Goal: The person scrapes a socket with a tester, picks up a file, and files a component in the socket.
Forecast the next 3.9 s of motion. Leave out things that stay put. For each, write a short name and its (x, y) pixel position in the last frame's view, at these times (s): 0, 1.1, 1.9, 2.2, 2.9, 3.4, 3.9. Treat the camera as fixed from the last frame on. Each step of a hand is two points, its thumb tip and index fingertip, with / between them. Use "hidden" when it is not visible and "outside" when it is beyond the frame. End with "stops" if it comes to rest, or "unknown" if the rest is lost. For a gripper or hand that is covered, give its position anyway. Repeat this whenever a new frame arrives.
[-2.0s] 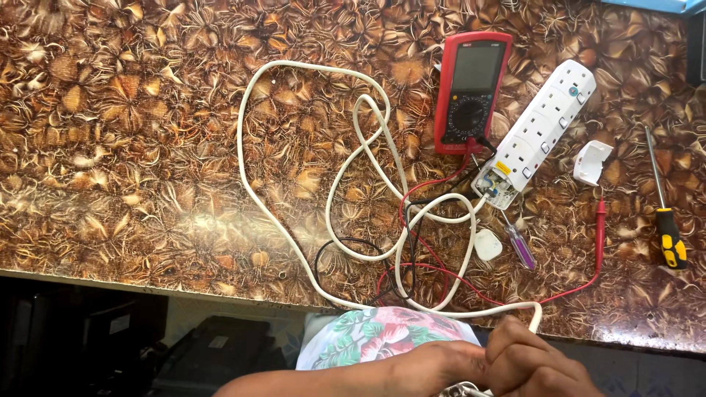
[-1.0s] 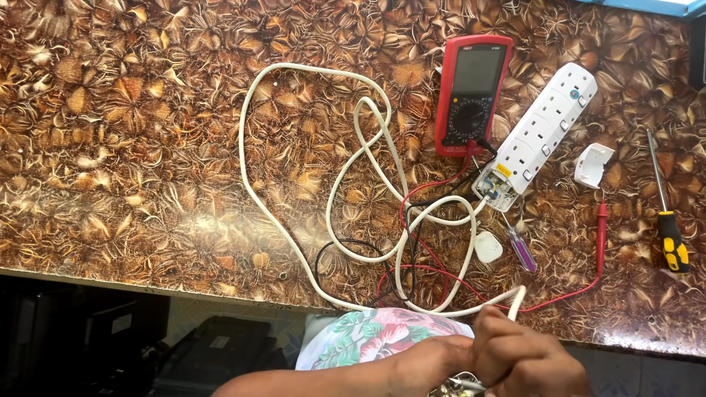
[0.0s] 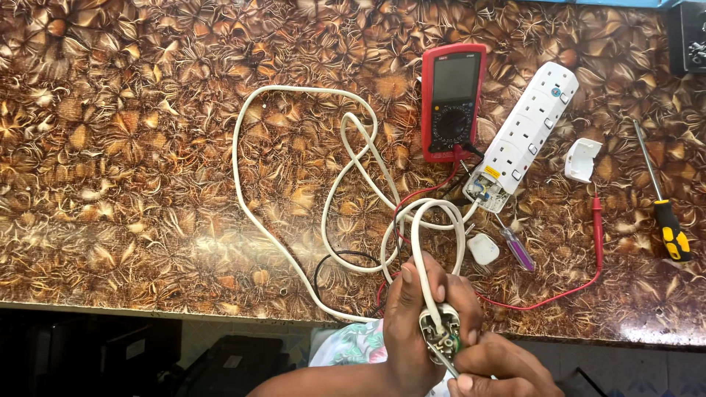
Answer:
white three-pin plug on cord: (440, 331) (437, 330) (438, 323) (439, 320) (441, 319) (444, 316) (447, 316)
clear-handled tester screwdriver: (453, 372) (451, 366) (461, 362) (461, 361) (461, 361) (465, 361) (467, 361)
left hand: (408, 268)/(440, 298) (409, 270)/(439, 299) (429, 261)/(448, 288) (431, 261)/(446, 288) (428, 262)/(447, 290) (431, 261)/(449, 289) (434, 260)/(451, 288)
right hand: (457, 386)/(463, 379) (459, 384)/(457, 378) (446, 356)/(452, 355) (447, 352)/(454, 358) (445, 361)/(454, 360) (446, 361)/(456, 360) (452, 361)/(461, 358)

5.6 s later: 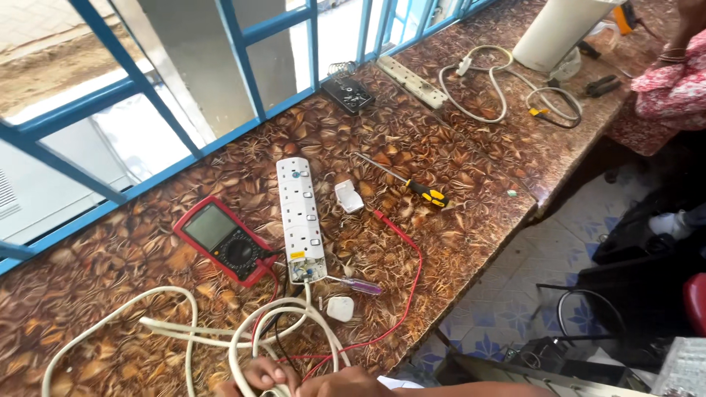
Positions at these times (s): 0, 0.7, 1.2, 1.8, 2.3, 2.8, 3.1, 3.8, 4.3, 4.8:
white three-pin plug on cord: hidden (440, 362) (454, 363) (447, 363) (443, 352) (450, 355) (448, 355) (444, 357) (431, 378) (430, 377)
clear-handled tester screwdriver: hidden (453, 393) (457, 390) (453, 389) (480, 387) (461, 377) (455, 380) (450, 381) (439, 390) (430, 395)
left hand: (225, 384)/(271, 388) (396, 299)/(443, 334) (411, 310)/(457, 340) (413, 308)/(450, 338) (408, 299)/(442, 323) (421, 302)/(452, 329) (417, 297)/(451, 330) (412, 305)/(445, 333) (384, 318)/(429, 349) (387, 302)/(428, 343)

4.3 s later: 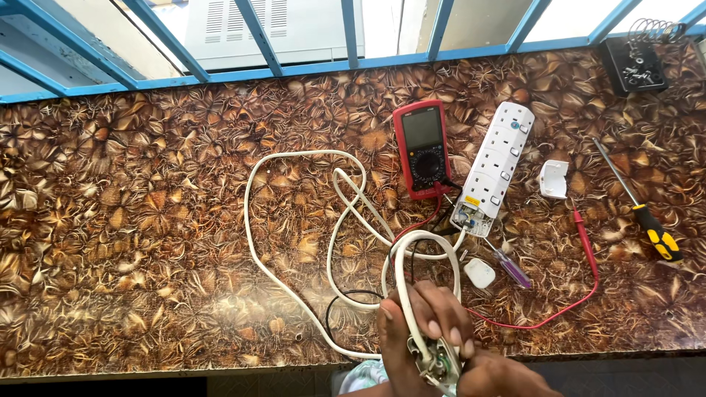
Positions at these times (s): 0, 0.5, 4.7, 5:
right hand: outside (469, 377)/outside (477, 357)/(479, 343) (461, 267)/(460, 264)

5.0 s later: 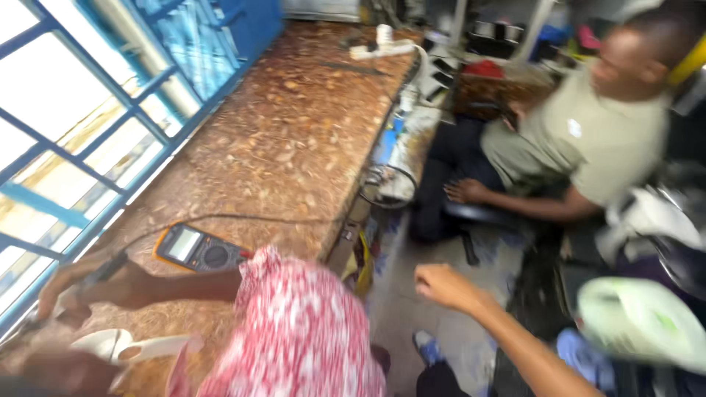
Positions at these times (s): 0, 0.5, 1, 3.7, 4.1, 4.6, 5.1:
white three-pin plug on cord: hidden hidden hidden (477, 295) (574, 316) (579, 305) (589, 328)
dark flat metal file: (355, 69) (355, 69) hidden hidden (593, 300) (581, 295) (571, 291)
left hand: (124, 274)/(105, 278) (85, 267)/(69, 258) (170, 175)/(183, 166) (479, 299)/(470, 286) (574, 325)/(550, 291) (610, 331)/(602, 333) (612, 359)/(573, 334)
right hand: (420, 292)/(420, 289) (534, 200)/(548, 186) (354, 205)/(354, 200) unknown

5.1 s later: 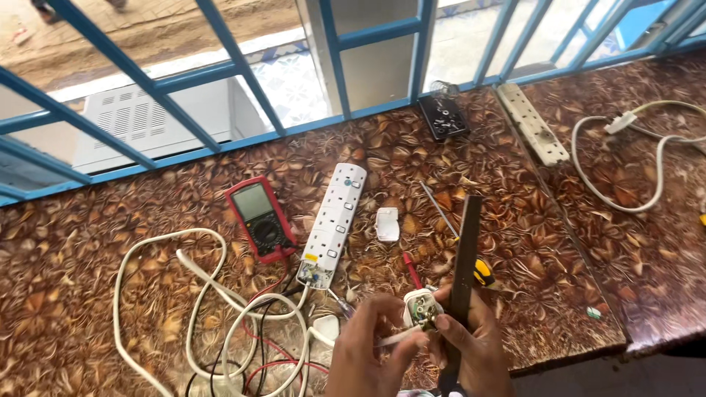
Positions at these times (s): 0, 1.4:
white three-pin plug on cord: (422, 310) (394, 311)
dark flat metal file: (461, 289) (449, 304)
left hand: (426, 333)/(404, 315) (379, 298)/(389, 292)

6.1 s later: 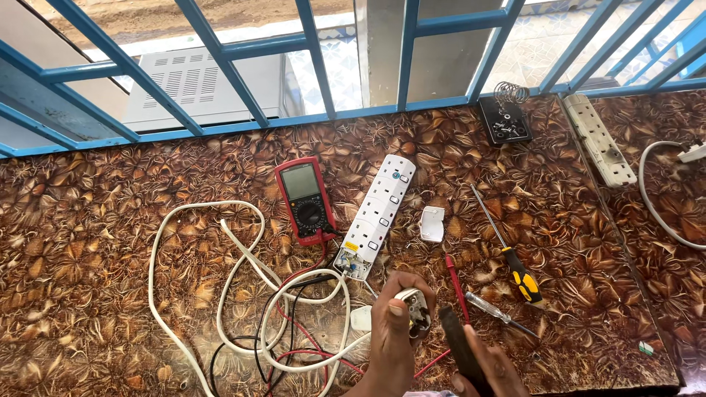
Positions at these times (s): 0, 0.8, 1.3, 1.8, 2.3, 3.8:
dark flat metal file: (467, 358) (457, 362) (454, 363) (459, 357) (451, 354) (443, 365)
left hand: (394, 302)/(429, 299) (407, 314)/(438, 304) (404, 308)/(435, 301) (412, 303)/(440, 294) (409, 302)/(439, 290) (407, 307)/(436, 308)
right hand: (471, 371)/(468, 333) (456, 381)/(462, 339) (449, 384)/(455, 342) (442, 383)/(464, 331) (444, 387)/(456, 337) outside/(443, 346)

